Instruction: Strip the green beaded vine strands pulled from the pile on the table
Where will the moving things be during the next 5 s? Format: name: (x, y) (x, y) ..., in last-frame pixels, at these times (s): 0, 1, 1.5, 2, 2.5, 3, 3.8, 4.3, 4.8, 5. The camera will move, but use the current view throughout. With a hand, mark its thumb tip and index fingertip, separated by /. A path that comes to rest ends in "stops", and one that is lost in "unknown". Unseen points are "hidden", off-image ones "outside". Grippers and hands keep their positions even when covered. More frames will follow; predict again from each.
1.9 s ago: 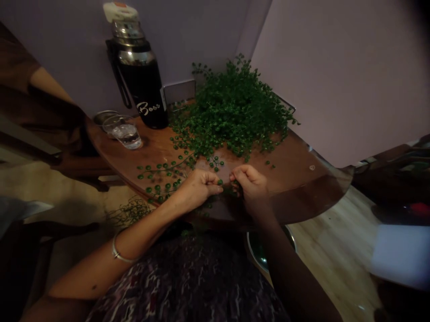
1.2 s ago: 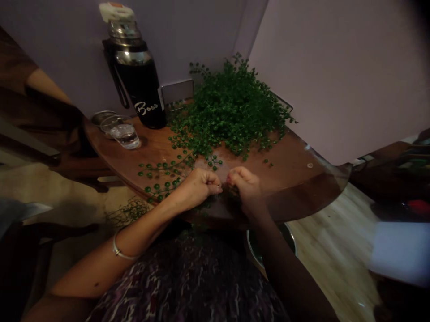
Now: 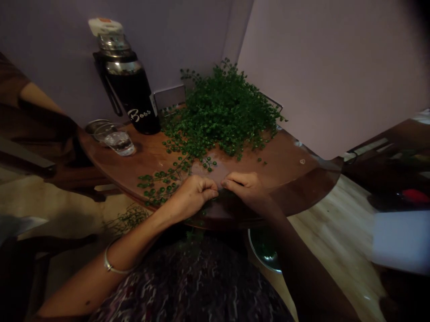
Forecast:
green beaded vine strand: (179, 187) (177, 181) (181, 179) (182, 184) (179, 195) (155, 171) (180, 186) (172, 181) (176, 184) (180, 190)
left hand: (218, 194)/(214, 203) (203, 181)/(198, 189) (210, 178)/(203, 186) (209, 183)/(205, 193) (211, 199)/(201, 209) (186, 168)/(180, 176) (207, 176)/(202, 181) (203, 171)/(198, 174) (207, 183)/(202, 188) (209, 190)/(206, 193)
right hand: (226, 182)/(228, 190) (271, 147)/(267, 154) (222, 172)/(221, 177) (224, 188)/(223, 195) (235, 213)/(240, 224) (269, 194)/(271, 207) (206, 186)/(205, 187) (221, 164)/(214, 178) (204, 187)/(211, 200) (211, 193)/(216, 204)

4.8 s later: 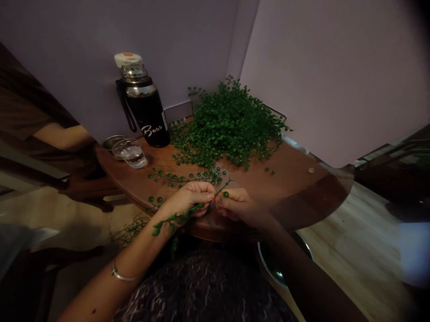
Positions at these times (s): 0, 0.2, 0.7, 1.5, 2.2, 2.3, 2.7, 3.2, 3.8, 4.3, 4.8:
left hand: (218, 196)/(213, 200) (221, 203)/(218, 206) (223, 193)/(219, 198) (218, 208)/(216, 208) (230, 182)/(229, 184) (227, 177)/(227, 180) (230, 198)/(225, 196) (234, 195)/(226, 196) (224, 199)/(220, 201) (222, 200)/(220, 202) (224, 203)/(222, 209)
right hand: (215, 199)/(222, 212) (223, 205)/(228, 216) (228, 186)/(225, 196) (238, 223)/(249, 237) (221, 196)/(226, 205) (224, 193)/(224, 201) (227, 194)/(226, 201) (233, 182)/(233, 187) (253, 179)/(251, 179) (233, 184)/(235, 199) (229, 198)/(227, 204)

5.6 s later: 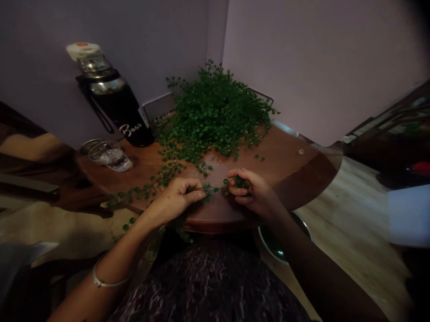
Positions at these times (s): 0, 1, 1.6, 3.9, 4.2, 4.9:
green beaded vine strand: (169, 191) (172, 191) (168, 192) (184, 192) (191, 195) (172, 195)
left hand: (207, 193)/(199, 200) (198, 188)/(192, 191) (203, 196)/(193, 202) (205, 180)/(203, 178) (214, 180)/(213, 179) (213, 192)/(214, 191)
right hand: (235, 173)/(232, 176) (229, 171)/(228, 175) (211, 194)/(217, 207) unknown

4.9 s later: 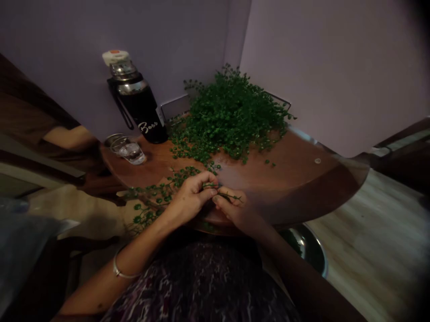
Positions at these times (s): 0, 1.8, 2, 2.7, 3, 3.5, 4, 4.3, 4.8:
green beaded vine strand: (177, 190) (206, 184) (204, 184) (177, 187) (175, 187) (171, 187) (171, 187) (181, 184) (184, 179)
left hand: (216, 191)/(217, 191) (207, 151)/(207, 165) (214, 156)/(216, 164) (209, 186)/(207, 173) (207, 187)/(206, 175) (208, 192)/(202, 192) (211, 194)/(210, 201) (204, 191)/(202, 190) (212, 182)/(207, 185)
right hand: (215, 198)/(216, 206) (260, 199)/(252, 188) (215, 202)/(212, 187) (212, 188)/(210, 178) (211, 185)/(209, 178) (208, 186)/(203, 183) (217, 181)/(216, 181) (244, 170)/(248, 167) (206, 187)/(206, 184)

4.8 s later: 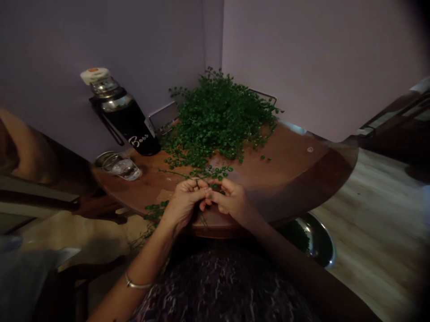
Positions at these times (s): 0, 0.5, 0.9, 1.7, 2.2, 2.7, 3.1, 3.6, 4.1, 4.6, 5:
green beaded vine strand: (184, 190) (184, 190) (182, 191) (171, 187) (177, 194) (170, 193) (164, 194) (171, 191) (153, 203) (169, 193) (173, 194)
left hand: (212, 188)/(208, 192) (214, 191)/(213, 201) (215, 196)/(212, 202) (194, 191)/(192, 192) (200, 186)/(199, 185) (166, 181)/(160, 192) (206, 195)/(210, 190) (215, 197)/(213, 200) (201, 193)/(194, 197) (212, 195)/(210, 201) (213, 195)/(211, 202)
right hand: (207, 194)/(207, 190) (215, 192)/(219, 200) (214, 195)/(220, 204) (243, 191)/(242, 195) (218, 200)/(216, 193) (215, 195)/(222, 205) (211, 198)/(215, 204) (220, 192)/(220, 197) (252, 164)/(255, 167) (212, 194)/(213, 198) (215, 194)/(216, 204)

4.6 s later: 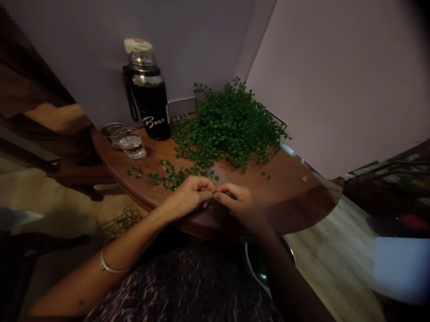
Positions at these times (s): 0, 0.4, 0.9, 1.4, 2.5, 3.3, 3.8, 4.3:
green beaded vine strand: (176, 181) (178, 182) (176, 181) (173, 184) (174, 182) (186, 183) (188, 185) (190, 187)
left hand: (217, 194)/(213, 199) (217, 194)/(213, 200) (214, 183)/(208, 186) (219, 189)/(213, 192) (219, 184)/(215, 188) (218, 188)/(213, 191) (220, 196)/(214, 198) (224, 195)/(216, 198)
right hand: (217, 192)/(216, 197) (219, 193)/(217, 203) (245, 183)/(242, 184) (217, 192)/(218, 202) (213, 192)/(212, 200) (240, 213)/(238, 221) unknown

